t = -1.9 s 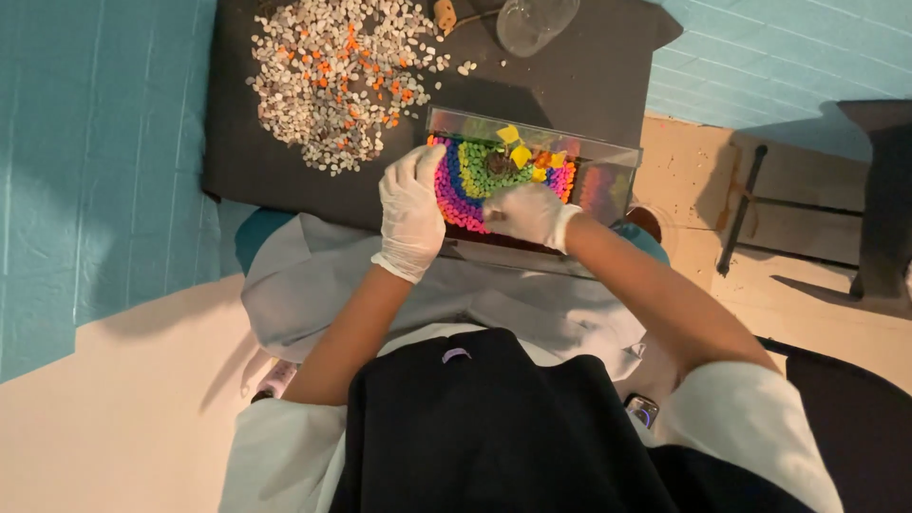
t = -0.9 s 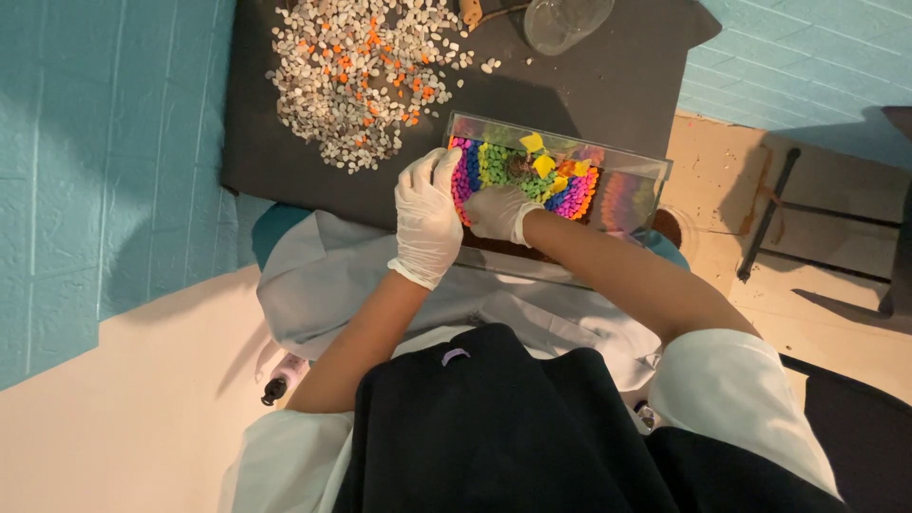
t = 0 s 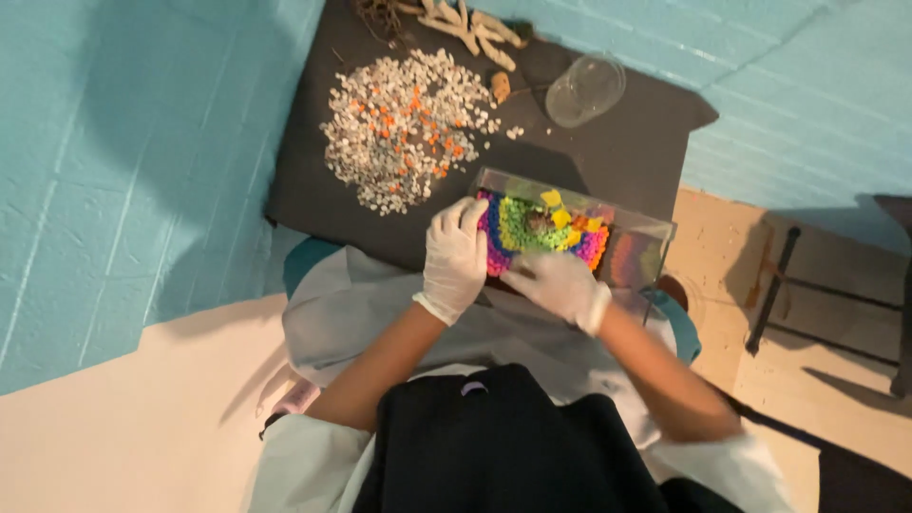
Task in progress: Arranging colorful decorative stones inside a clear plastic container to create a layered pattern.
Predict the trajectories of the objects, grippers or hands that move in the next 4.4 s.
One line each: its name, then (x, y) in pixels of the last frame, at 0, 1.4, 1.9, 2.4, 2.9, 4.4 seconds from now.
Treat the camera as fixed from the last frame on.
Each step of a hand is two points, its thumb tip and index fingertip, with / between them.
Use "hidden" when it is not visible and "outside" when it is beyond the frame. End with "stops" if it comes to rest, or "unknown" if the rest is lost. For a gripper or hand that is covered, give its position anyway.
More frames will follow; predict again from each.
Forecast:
small orange stone: hidden (438, 176) (503, 234) hidden hidden hidden
left hand: (484, 230)/(485, 198) (437, 185)/(434, 179) (501, 235)/(495, 226) (471, 231)/(464, 193) (471, 232)/(465, 196) (475, 231)/(467, 203)
right hand: (501, 276)/(511, 275) (520, 255)/(520, 253) (503, 239)/(506, 229) (500, 273)/(499, 269) (494, 277)/(495, 274) (500, 276)/(505, 271)

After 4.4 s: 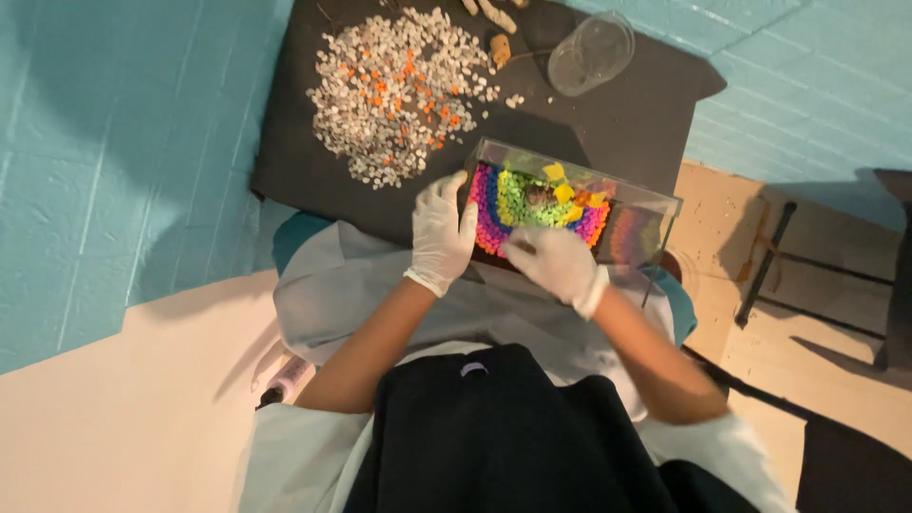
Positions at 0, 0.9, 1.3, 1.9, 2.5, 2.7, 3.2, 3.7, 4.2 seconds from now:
small orange stone: hidden (385, 156) (387, 160) (435, 189) (502, 229) hidden hidden hidden hidden
left hand: (475, 206)/(466, 176) (386, 159)/(381, 158) (391, 157)/(381, 159) (451, 207)/(449, 199) (496, 235)/(495, 210) (474, 213)/(474, 177) (464, 208)/(471, 171) stops
right hand: (501, 252)/(505, 247) (512, 242)/(519, 237) (512, 242)/(519, 239) (498, 230)/(496, 222) (505, 230)/(505, 217) (501, 246)/(507, 239) (496, 252)/(502, 249) stops

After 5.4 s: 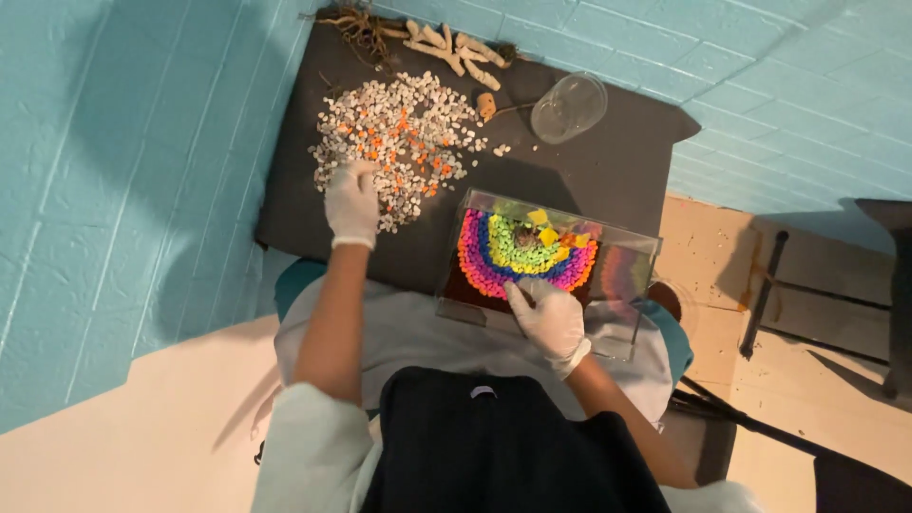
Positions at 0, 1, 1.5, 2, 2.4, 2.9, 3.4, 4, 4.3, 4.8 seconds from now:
small orange stone: hidden hidden (479, 264) (500, 276) hidden hidden hidden hidden hidden hidden
left hand: (371, 172)/(375, 167) (367, 148)/(354, 156) (478, 258)/(477, 248) (495, 274)/(495, 266) (454, 257)/(451, 220) stops
right hand: (507, 290)/(514, 289) (503, 286)/(508, 285) (501, 280)/(499, 271) (508, 290)/(504, 285) (496, 291)/(495, 286) (496, 293)/(497, 291) (501, 301)/(509, 293) (497, 298)/(506, 291) stops

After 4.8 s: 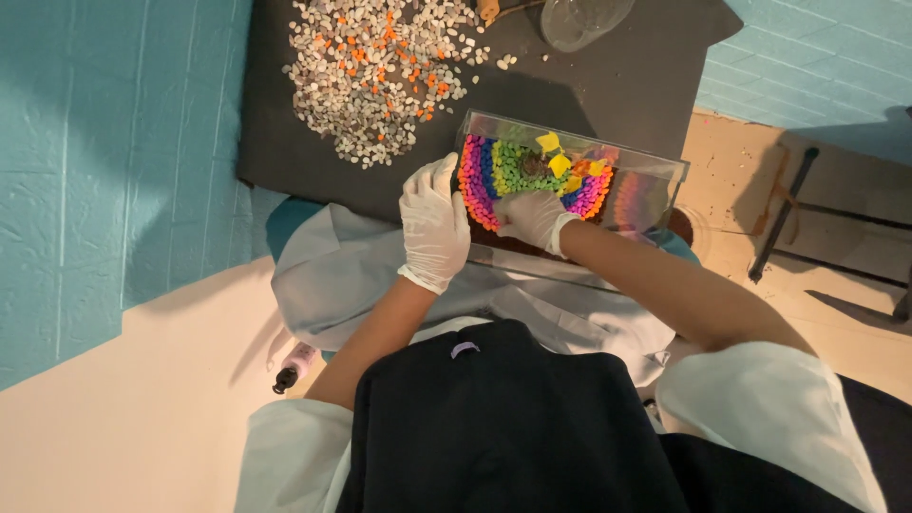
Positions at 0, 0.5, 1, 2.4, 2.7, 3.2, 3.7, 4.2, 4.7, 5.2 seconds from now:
left hand: (456, 195)/(452, 155) (440, 172)/(439, 145) (375, 92)/(370, 85) (499, 213)/(494, 199) (506, 217)/(503, 206) (485, 198)/(499, 172) (481, 192)/(500, 170) (481, 193)/(501, 172) (480, 195)/(501, 174) (458, 163)/(469, 156)
right hand: (497, 232)/(508, 224) (516, 239)/(525, 236) (521, 230)/(529, 228) (501, 210)/(505, 194) (499, 217)/(504, 202) (507, 232)/(508, 227) (506, 234)/(509, 231) (509, 232)/(516, 229) (508, 229)/(519, 224) (545, 229)/(559, 226)

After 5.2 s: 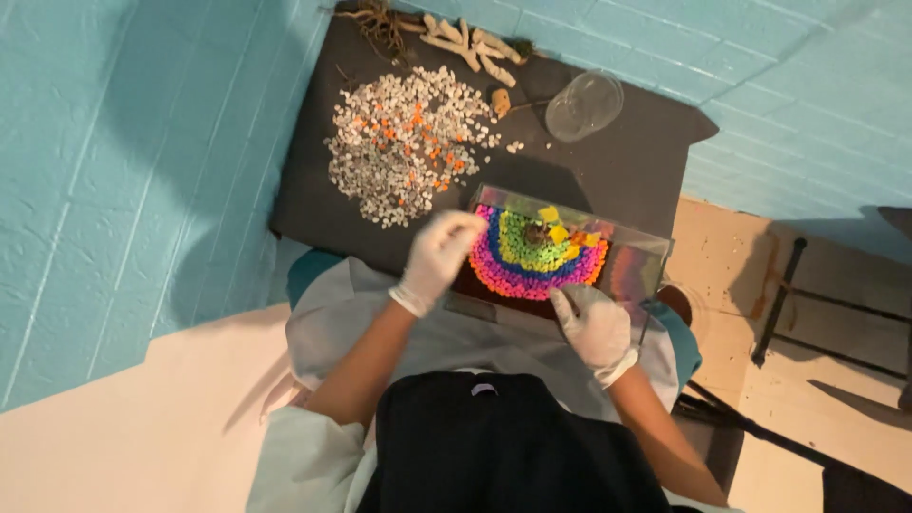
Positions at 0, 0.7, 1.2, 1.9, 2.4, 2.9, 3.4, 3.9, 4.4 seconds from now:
left hand: (473, 228)/(482, 222) (437, 154)/(430, 151) (439, 155)/(432, 151) (513, 269)/(515, 264) (511, 272)/(513, 267) (474, 246)/(489, 232) stops
right hand: (547, 292)/(560, 291) (554, 288)/(557, 290) (548, 287)/(554, 288) (529, 279)/(529, 273) (526, 290)/(524, 277) (516, 298)/(516, 291) (513, 301)/(511, 293) (512, 299)/(515, 291) (514, 299)/(521, 290)

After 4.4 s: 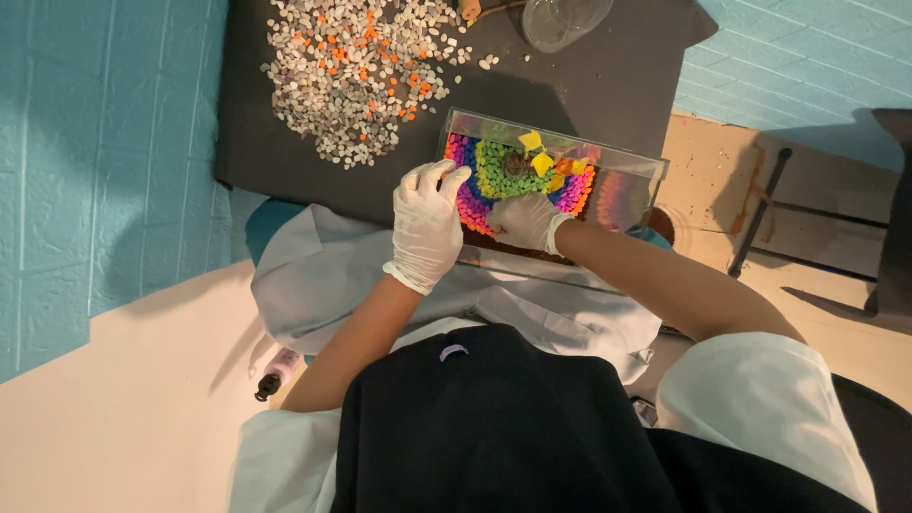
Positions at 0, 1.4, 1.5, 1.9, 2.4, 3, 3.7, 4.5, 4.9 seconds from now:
small orange stone: (302, 40) hidden hidden hidden hidden (422, 107) (511, 223) hidden hidden
left hand: (445, 193)/(468, 170) (312, 64)/(304, 58) (311, 53)/(302, 54) (287, 26)/(290, 33) (282, 44)/(288, 37) (422, 111)/(422, 99) (491, 212)/(495, 182) (445, 190)/(442, 144) (445, 192)/(441, 144)
right hand: (498, 240)/(505, 230) (498, 238)/(511, 241) (498, 236)/(511, 240) (496, 233)/(510, 237) (498, 230)/(515, 248) (500, 236)/(509, 235) (511, 230)/(510, 215) (497, 236)/(498, 232) (494, 236)/(502, 232)

